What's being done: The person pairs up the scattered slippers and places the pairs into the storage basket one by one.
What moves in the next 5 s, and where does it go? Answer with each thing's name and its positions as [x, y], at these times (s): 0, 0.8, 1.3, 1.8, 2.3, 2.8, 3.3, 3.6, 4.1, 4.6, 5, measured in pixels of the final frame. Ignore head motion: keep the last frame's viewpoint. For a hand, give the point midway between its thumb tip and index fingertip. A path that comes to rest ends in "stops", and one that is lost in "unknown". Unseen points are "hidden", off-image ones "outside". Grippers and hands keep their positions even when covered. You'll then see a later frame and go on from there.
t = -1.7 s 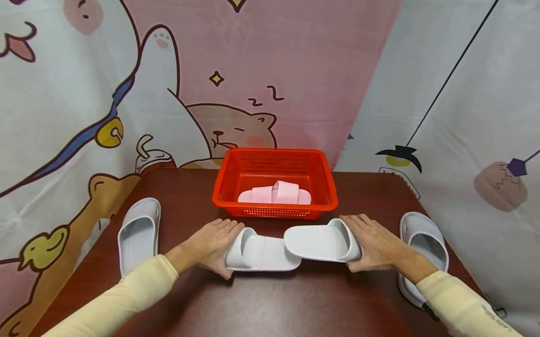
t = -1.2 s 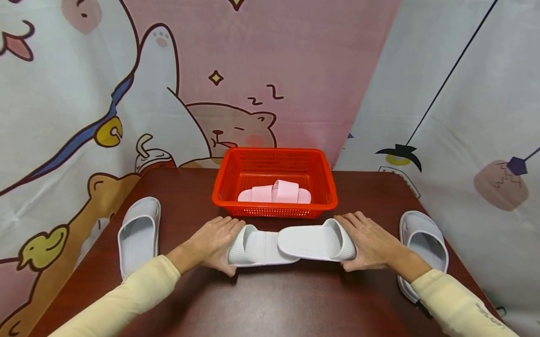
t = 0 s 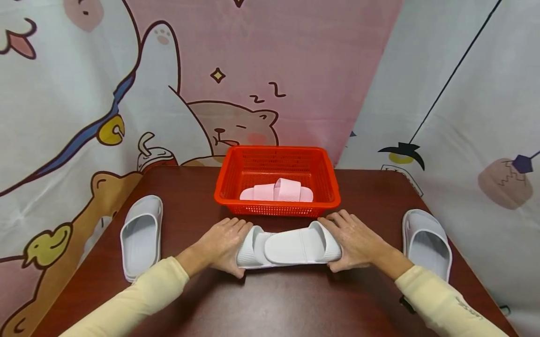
white ribbed slipper: [261, 251] [264, 252] [266, 252] [266, 253] [267, 254] [267, 255] [270, 257] stops
white ribbed slipper: [308, 246] [303, 245] [300, 245] [297, 248] [296, 249] [292, 250] stops
left hand: [255, 250] [264, 250] [267, 250] [269, 251] [270, 251] [271, 252] [274, 255] [276, 256] [278, 257] stops
right hand: [328, 243] [321, 243] [318, 244] [315, 246] [313, 246] [308, 248] [305, 249] [302, 250] [299, 251] stops

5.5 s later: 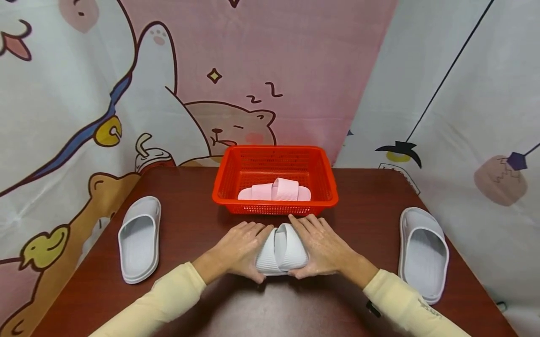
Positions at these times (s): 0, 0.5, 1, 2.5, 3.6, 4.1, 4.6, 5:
white ribbed slipper: [269, 256] [265, 253] [263, 252] [256, 249] [247, 231] [249, 220] [251, 212] [251, 207]
white ribbed slipper: [285, 248] [284, 244] [283, 242] [278, 238] [271, 220] [271, 208] [272, 202] [273, 197]
left hand: [275, 252] [271, 249] [269, 248] [261, 244] [254, 229] [255, 218] [256, 210] [257, 205]
right hand: [294, 245] [293, 244] [300, 218] [331, 191] [331, 192] unknown

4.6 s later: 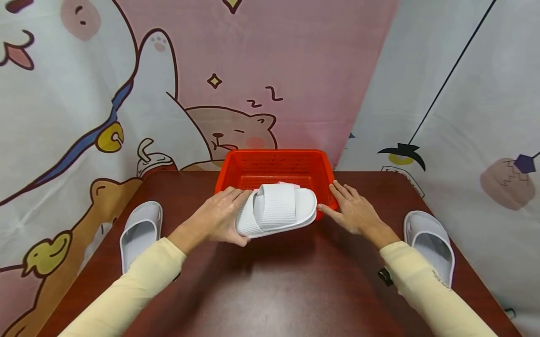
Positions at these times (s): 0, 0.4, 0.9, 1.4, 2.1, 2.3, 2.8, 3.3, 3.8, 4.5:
white ribbed slipper: [251, 217] [252, 212] [255, 209] [256, 201] [255, 191] [256, 189] [257, 182] [258, 177] [260, 174] [259, 172]
white ribbed slipper: [273, 207] [274, 202] [276, 199] [278, 192] [277, 181] [277, 179] [278, 170] [278, 166] stops
left hand: [257, 215] [257, 210] [261, 205] [263, 199] [262, 189] [263, 187] [263, 180] [264, 176] [265, 173] [263, 170]

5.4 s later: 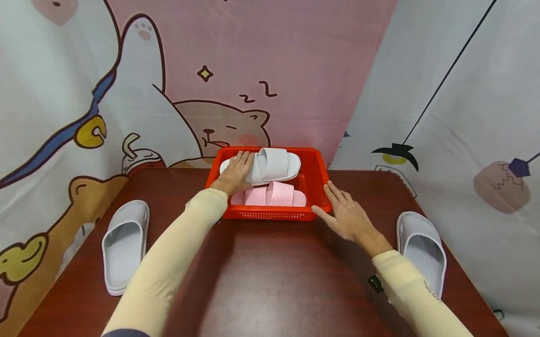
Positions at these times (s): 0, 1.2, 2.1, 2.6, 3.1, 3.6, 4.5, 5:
left hand: [259, 170] [261, 176] [261, 175] [263, 176] [262, 187] [259, 206] [226, 222] [193, 223]
right hand: [326, 197] [325, 197] [326, 196] [327, 199] [324, 203] [322, 212] [345, 224] [368, 230]

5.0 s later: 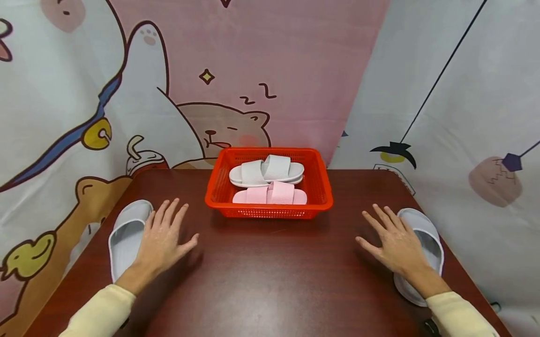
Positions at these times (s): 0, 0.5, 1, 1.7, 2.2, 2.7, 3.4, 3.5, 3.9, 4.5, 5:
gray slipper: [130, 243] [130, 243] [132, 244] [138, 244] [141, 244] [145, 244] [144, 244] [145, 244] [145, 242] [143, 237] [148, 238]
gray slipper: [419, 256] [419, 256] [417, 255] [412, 255] [407, 254] [404, 253] [404, 253] [404, 253] [403, 253] [400, 249] [399, 246]
left hand: [196, 221] [170, 218] [156, 220] [156, 223] [158, 222] [149, 211] [142, 234] stops
right hand: [367, 226] [394, 223] [411, 229] [409, 228] [408, 228] [417, 220] [423, 239] [424, 241] [420, 242] [419, 247] [420, 247]

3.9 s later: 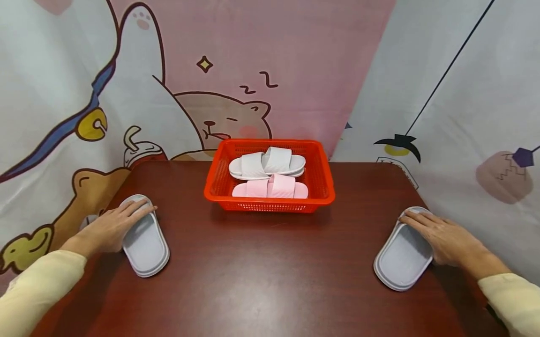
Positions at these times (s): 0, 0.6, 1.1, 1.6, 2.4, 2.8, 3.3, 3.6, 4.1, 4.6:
gray slipper: [143, 236] [141, 230] [146, 231] [146, 229] [154, 231] [156, 231] [161, 236] [162, 237] [168, 236] [174, 237]
gray slipper: [406, 249] [403, 244] [402, 242] [399, 244] [391, 238] [387, 240] [382, 242] [376, 242] [374, 242] [372, 241]
left hand: [144, 226] [141, 225] [143, 228] [141, 230] [149, 232] [152, 232] [156, 235] [156, 236] [162, 237] [170, 237]
right hand: [423, 238] [422, 243] [424, 243] [419, 246] [409, 242] [406, 243] [401, 245] [395, 244] [392, 245] [390, 245]

